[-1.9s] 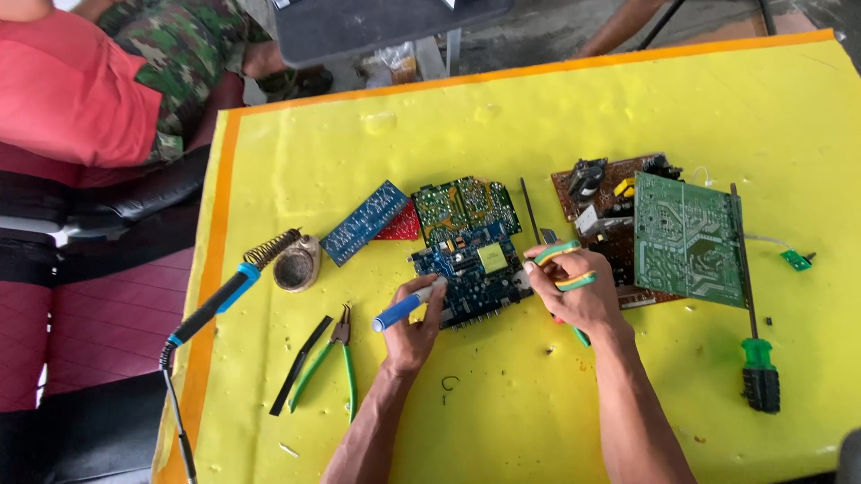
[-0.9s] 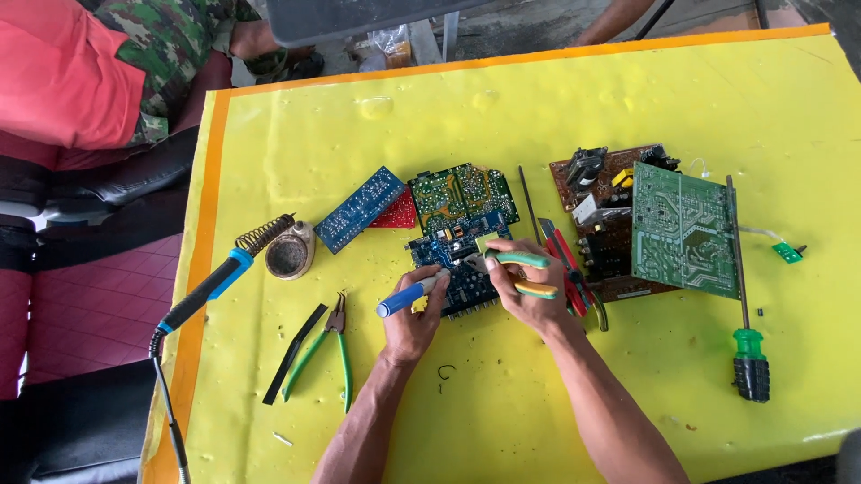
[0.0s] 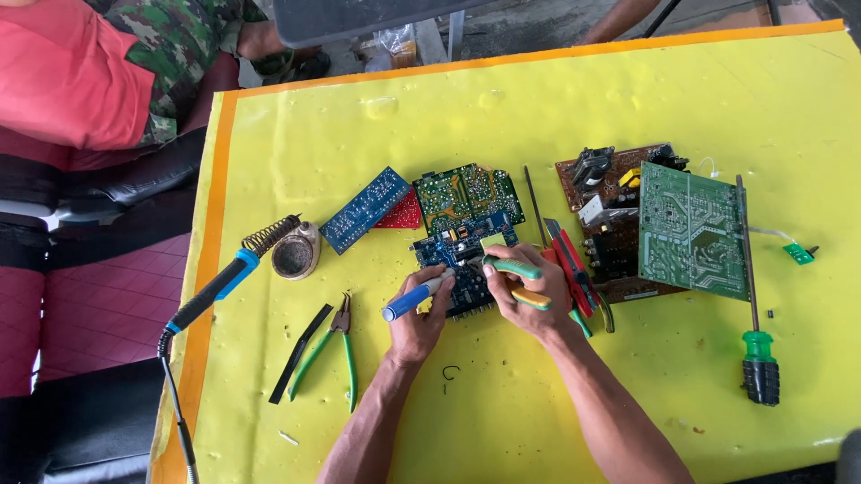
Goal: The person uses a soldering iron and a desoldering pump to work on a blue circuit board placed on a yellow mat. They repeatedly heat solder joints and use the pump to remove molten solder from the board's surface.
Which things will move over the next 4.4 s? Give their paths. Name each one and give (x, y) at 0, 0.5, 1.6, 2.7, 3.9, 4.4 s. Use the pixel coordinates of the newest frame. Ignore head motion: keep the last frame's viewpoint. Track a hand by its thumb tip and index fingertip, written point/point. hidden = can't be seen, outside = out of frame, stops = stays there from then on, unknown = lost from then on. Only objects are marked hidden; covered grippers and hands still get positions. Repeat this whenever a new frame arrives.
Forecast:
pliers with green and yellow handles: (507, 276) (511, 275) (567, 257) (568, 255) (569, 251) (560, 249)
right hand: (486, 265)/(485, 253) (489, 266)/(488, 252) (541, 255)/(540, 244) (540, 251)/(542, 241) (550, 236)/(550, 220) (539, 237)/(541, 220)

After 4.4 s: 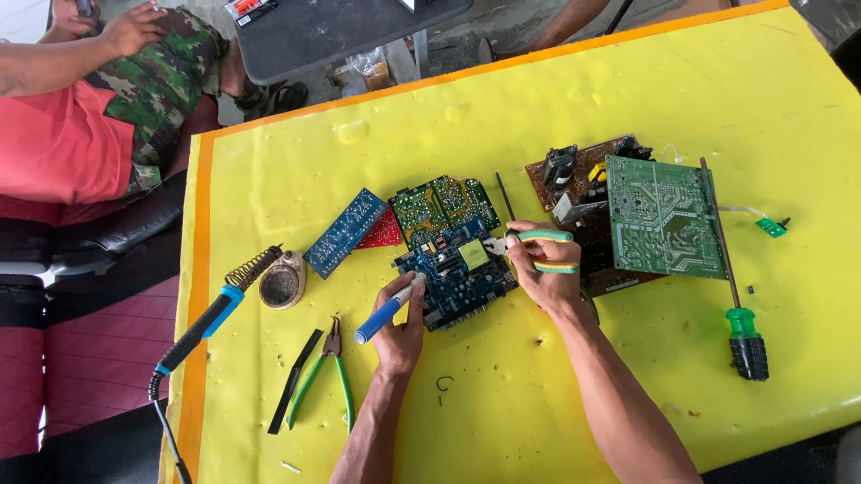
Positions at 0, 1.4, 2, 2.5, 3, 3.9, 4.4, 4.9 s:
pliers with green and yellow handles: (533, 249) (465, 301) (472, 296) (463, 303) (464, 310) (479, 304) (471, 304) (480, 297)
right hand: (512, 239)/(512, 223) (442, 292)/(436, 274) (447, 293)/(439, 279) (437, 297)/(430, 285) (438, 305)/(431, 294) (450, 298)/(444, 286) (447, 298)/(437, 287) (454, 295)/(448, 284)

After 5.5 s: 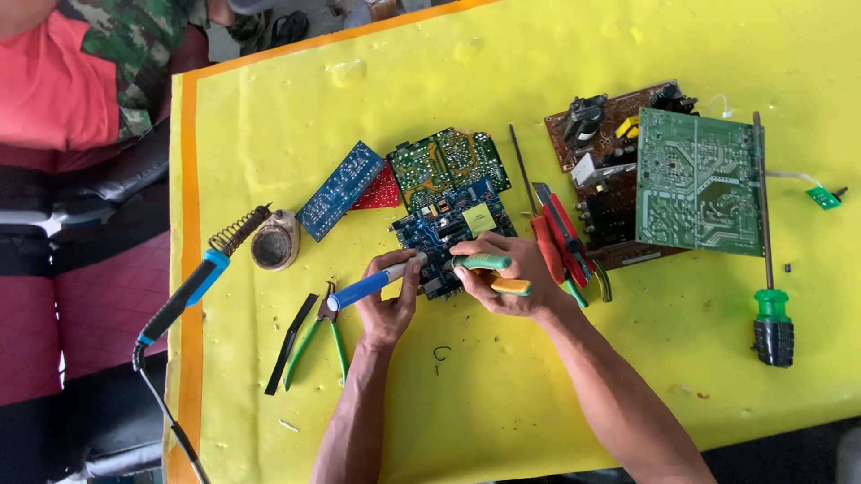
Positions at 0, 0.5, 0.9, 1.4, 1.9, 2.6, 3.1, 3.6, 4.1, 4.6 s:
left hand: (421, 265)/(414, 255) (426, 269)/(418, 262) (428, 272)/(420, 265) (428, 276)/(421, 266) (427, 274)/(419, 265) (430, 278)/(423, 270) (430, 277)/(423, 267) (429, 274)/(422, 267) (426, 272)/(418, 261) (424, 268)/(415, 258)

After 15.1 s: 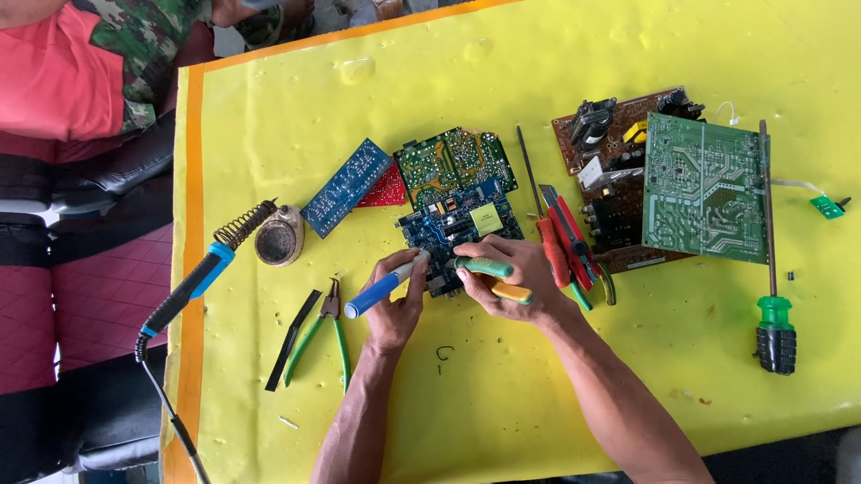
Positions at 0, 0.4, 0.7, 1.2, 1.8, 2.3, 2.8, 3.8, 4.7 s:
right hand: (460, 267)/(455, 255) (457, 271)/(453, 257) (464, 264)/(457, 249) (455, 269)/(448, 252) (453, 265)/(446, 250) (459, 254)/(454, 239) stops

